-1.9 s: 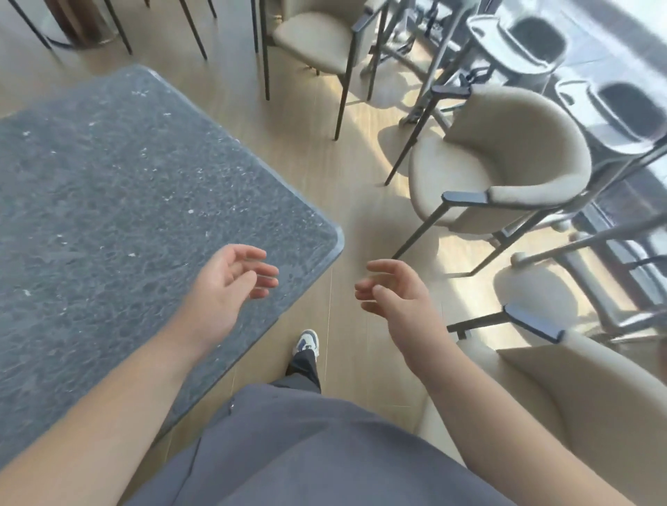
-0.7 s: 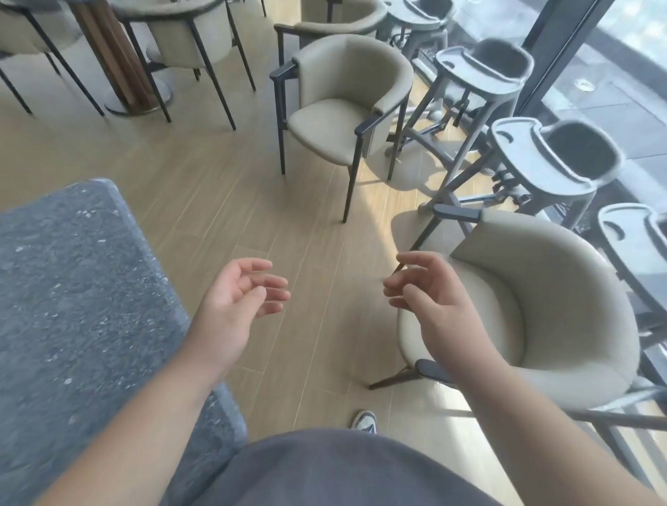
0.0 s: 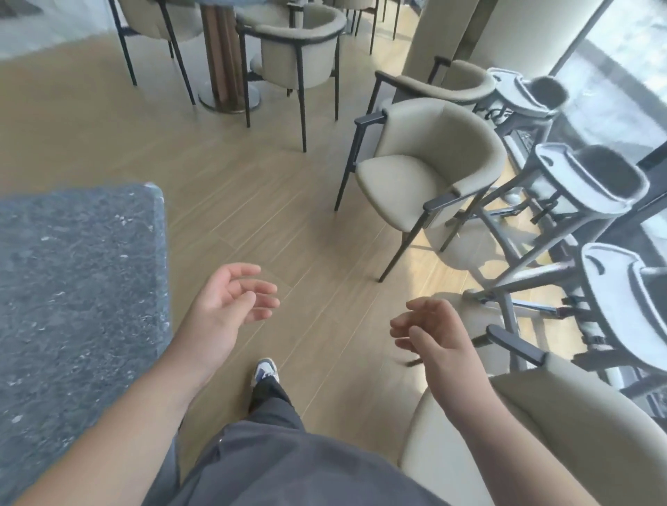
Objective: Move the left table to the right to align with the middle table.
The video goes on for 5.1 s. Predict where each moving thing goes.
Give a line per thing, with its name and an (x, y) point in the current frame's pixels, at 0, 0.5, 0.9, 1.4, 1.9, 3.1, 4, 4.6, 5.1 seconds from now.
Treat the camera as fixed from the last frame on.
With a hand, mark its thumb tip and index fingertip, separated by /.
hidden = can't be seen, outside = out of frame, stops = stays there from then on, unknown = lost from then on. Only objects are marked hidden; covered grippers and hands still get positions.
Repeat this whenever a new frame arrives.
left hand: (245, 296)/(259, 274) (196, 123)/(205, 107) (206, 67)/(211, 53) (165, 21)/(166, 5) outside outside outside outside outside
right hand: (417, 333)/(406, 309) (310, 139)/(302, 122) (296, 63)/(287, 48) outside outside outside outside outside outside

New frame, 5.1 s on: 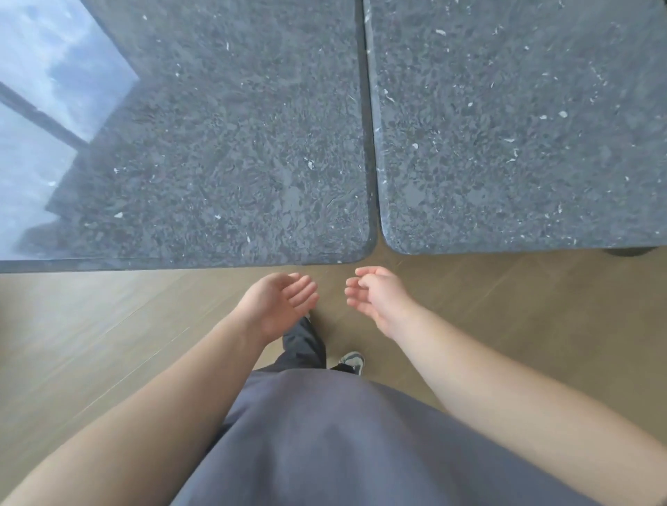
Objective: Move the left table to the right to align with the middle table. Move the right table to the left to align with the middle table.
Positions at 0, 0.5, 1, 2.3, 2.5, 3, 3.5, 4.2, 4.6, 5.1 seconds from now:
square dark gray stone-top table: (177, 104) (188, 117) (186, 125) (168, 115) (166, 117) (170, 119) (192, 92) stops
left hand: (296, 283)/(304, 279) (293, 246)/(298, 253) (290, 234)/(308, 244) (294, 230)/(309, 241) (297, 230)/(311, 242) (299, 228)/(317, 240) (309, 268)/(313, 264) (190, 357)/(196, 339) outside outside
right hand: (364, 286)/(356, 275) (344, 247)/(339, 253) (342, 236)/(336, 240) (341, 239)/(337, 247) (345, 238)/(339, 247) (348, 237)/(342, 244) (358, 270)/(359, 260) (304, 322)/(295, 293) (115, 366)/(72, 342) outside

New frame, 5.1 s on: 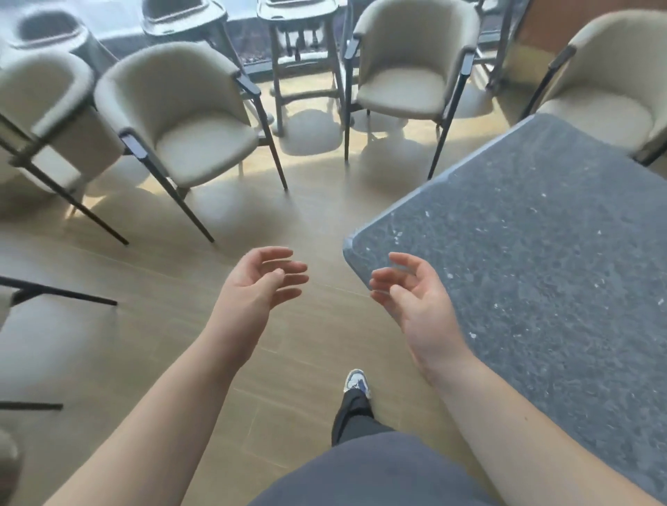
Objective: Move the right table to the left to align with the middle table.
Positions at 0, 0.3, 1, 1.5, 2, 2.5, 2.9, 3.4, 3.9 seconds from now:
left hand: (275, 274)/(289, 258) (278, 188)/(289, 172) (200, 86)/(208, 72) outside outside outside outside outside outside
right hand: (397, 291)/(389, 261) (385, 200)/(376, 175) (288, 88)/(282, 66) (264, 4)/outside outside outside outside outside outside

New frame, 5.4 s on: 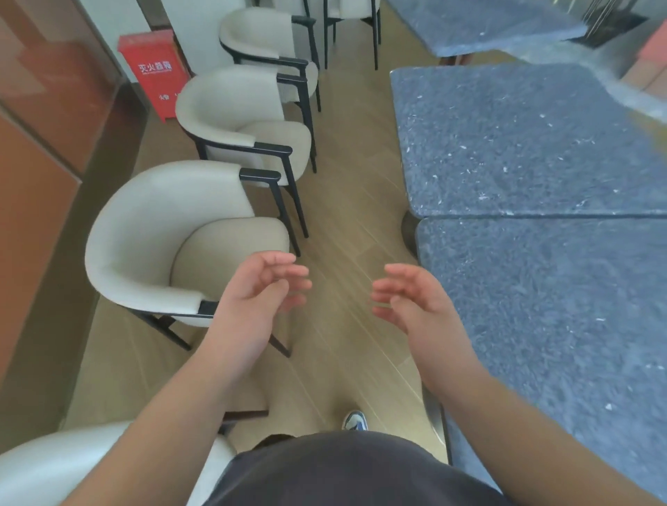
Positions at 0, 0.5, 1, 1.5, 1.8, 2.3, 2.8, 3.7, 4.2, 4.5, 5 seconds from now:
square dark gray stone-top table: (578, 344) (578, 344) (578, 344) (578, 344) (578, 344) (578, 344) (596, 342) (597, 333) (604, 315) (596, 307) (586, 298)
left hand: (277, 285)/(293, 264) (375, 196)/(391, 184) (388, 158)/(403, 157) (413, 214)/(421, 217) (408, 230)/(410, 232) (424, 232)/(417, 242) (441, 232)/(436, 245) (440, 239)/(434, 250) stops
right hand: (396, 302)/(385, 274) (443, 241)/(439, 215) (441, 201)/(447, 185) (436, 248)/(443, 242) (429, 258)/(429, 257) (435, 281)/(416, 278) (455, 294)/(446, 295) (452, 310)/(450, 311) (452, 306)/(449, 303) (452, 305)/(448, 303) (448, 308)/(446, 307)

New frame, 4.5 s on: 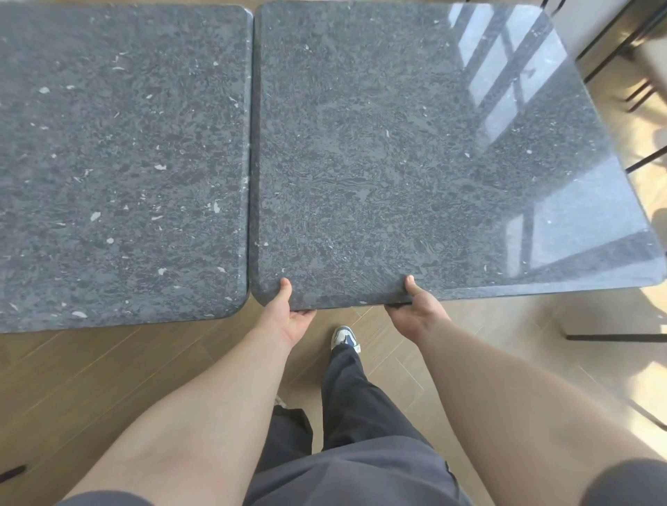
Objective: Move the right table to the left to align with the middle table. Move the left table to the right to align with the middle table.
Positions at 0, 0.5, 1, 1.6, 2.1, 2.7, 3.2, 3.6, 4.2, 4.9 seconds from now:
left hand: (290, 276)/(299, 283) (290, 278)/(300, 285) (290, 285)/(300, 291) (292, 308)/(297, 304) (229, 357)/(236, 342) (161, 339)/(173, 326) (104, 264)/(115, 244) outside outside outside
right hand: (399, 274)/(392, 277) (400, 278)/(394, 279) (402, 287)/(395, 287) (401, 286)/(394, 289) (331, 308)/(326, 312) (290, 283)/(284, 290) (270, 201)/(258, 203) (177, 88)/(163, 58) outside (182, 268)/(165, 244)

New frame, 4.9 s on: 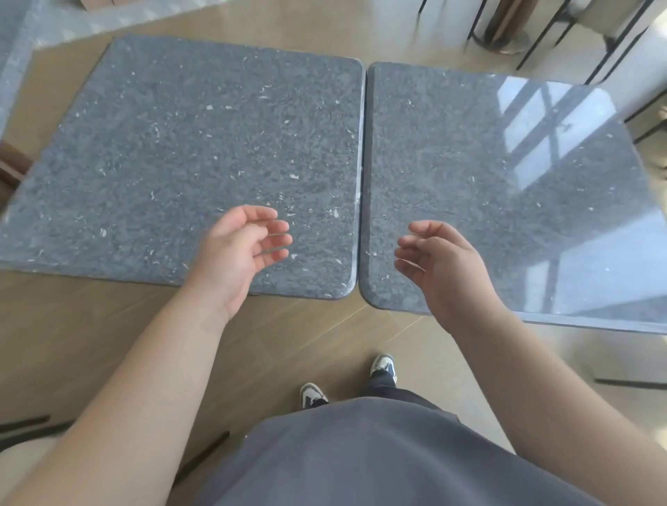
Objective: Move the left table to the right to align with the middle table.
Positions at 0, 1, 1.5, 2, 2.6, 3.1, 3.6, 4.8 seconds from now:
left hand: (264, 235)/(276, 219) outside outside outside outside outside outside outside
right hand: (414, 245)/(411, 229) outside outside outside outside outside outside outside

